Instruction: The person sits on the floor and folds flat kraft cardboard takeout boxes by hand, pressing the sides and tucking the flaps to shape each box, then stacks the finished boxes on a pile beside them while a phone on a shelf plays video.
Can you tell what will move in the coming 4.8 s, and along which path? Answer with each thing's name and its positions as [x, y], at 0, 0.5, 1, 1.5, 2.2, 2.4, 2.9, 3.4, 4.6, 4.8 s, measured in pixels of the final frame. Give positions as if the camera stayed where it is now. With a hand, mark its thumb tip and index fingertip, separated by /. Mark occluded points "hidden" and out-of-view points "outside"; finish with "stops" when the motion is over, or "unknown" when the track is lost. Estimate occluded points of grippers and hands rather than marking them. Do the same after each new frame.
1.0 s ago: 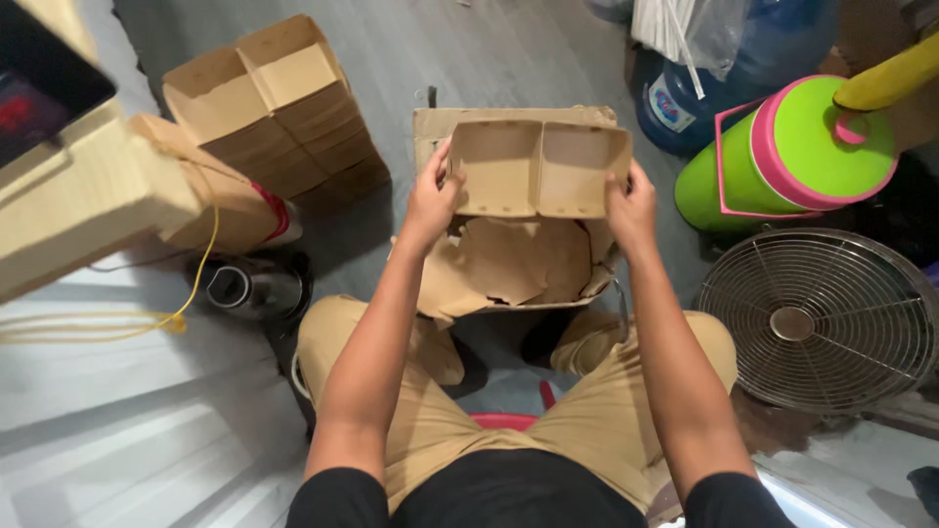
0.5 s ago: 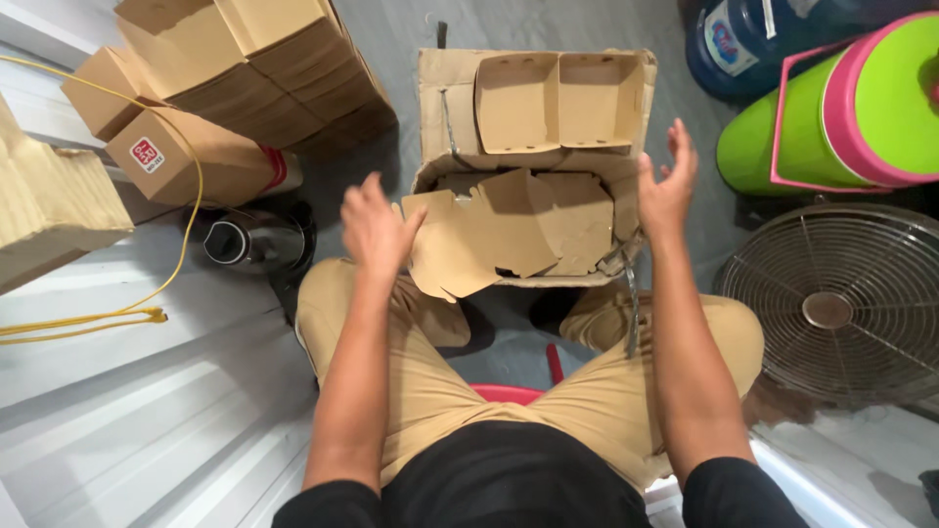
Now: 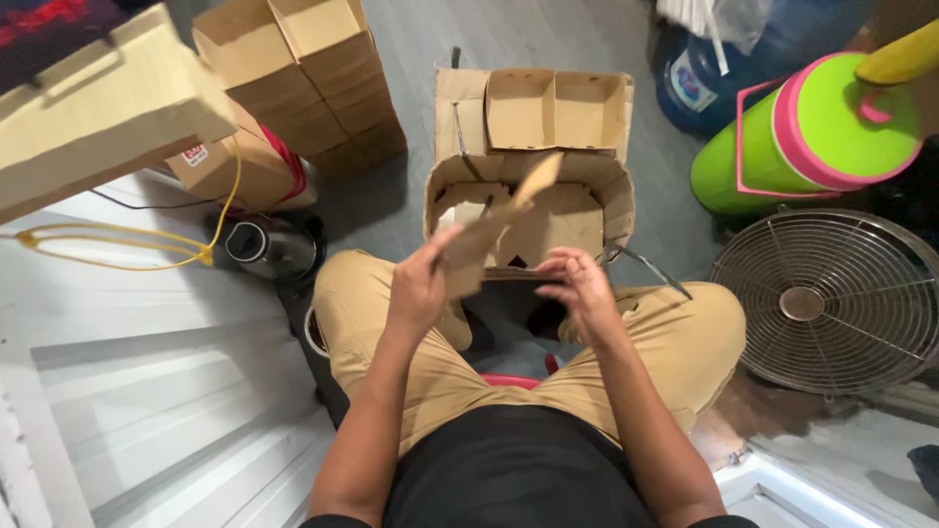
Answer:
kraft cardboard box blank: [496, 223] [618, 267] [733, 261] [684, 295] [667, 236] [626, 241] [490, 296] [514, 328] [536, 330] [533, 336]
left hand: [445, 254]/[452, 228] [500, 343]/[521, 311] [533, 324]/[519, 325] [538, 321]/[528, 313] [531, 347]/[515, 254] [545, 345]/[509, 260] [524, 371]/[511, 333] [511, 404]/[518, 392] [519, 397]/[518, 385] [519, 389]/[522, 379]
right hand: [570, 257]/[552, 249] [574, 299]/[586, 256] [564, 306]/[554, 288] [575, 296]/[571, 271] [567, 303]/[560, 281] [565, 303]/[558, 282] [550, 365]/[537, 347] [542, 365]/[530, 370] [547, 368]/[535, 366] [548, 368]/[538, 355]

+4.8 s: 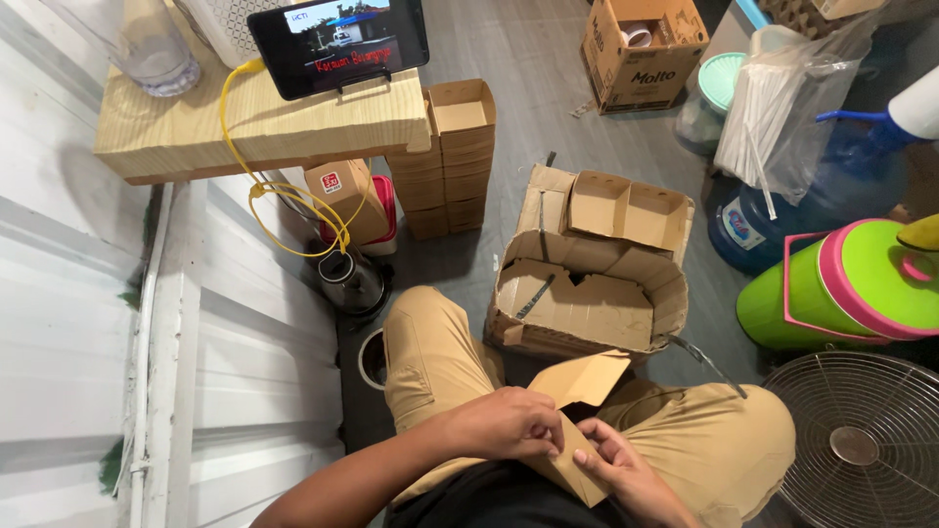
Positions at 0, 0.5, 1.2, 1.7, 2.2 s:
kraft cardboard box blank: [572, 411] [573, 405] [603, 386] [631, 390] [612, 434]
left hand: [553, 456]/[557, 448] [560, 461]/[562, 445] [581, 430]/[579, 362] [581, 414]/[554, 330] [588, 424]/[564, 360]
right hand: [578, 455]/[569, 440] [578, 444]/[558, 444] [599, 420]/[585, 398] [601, 498]/[595, 390] [585, 481]/[571, 460]

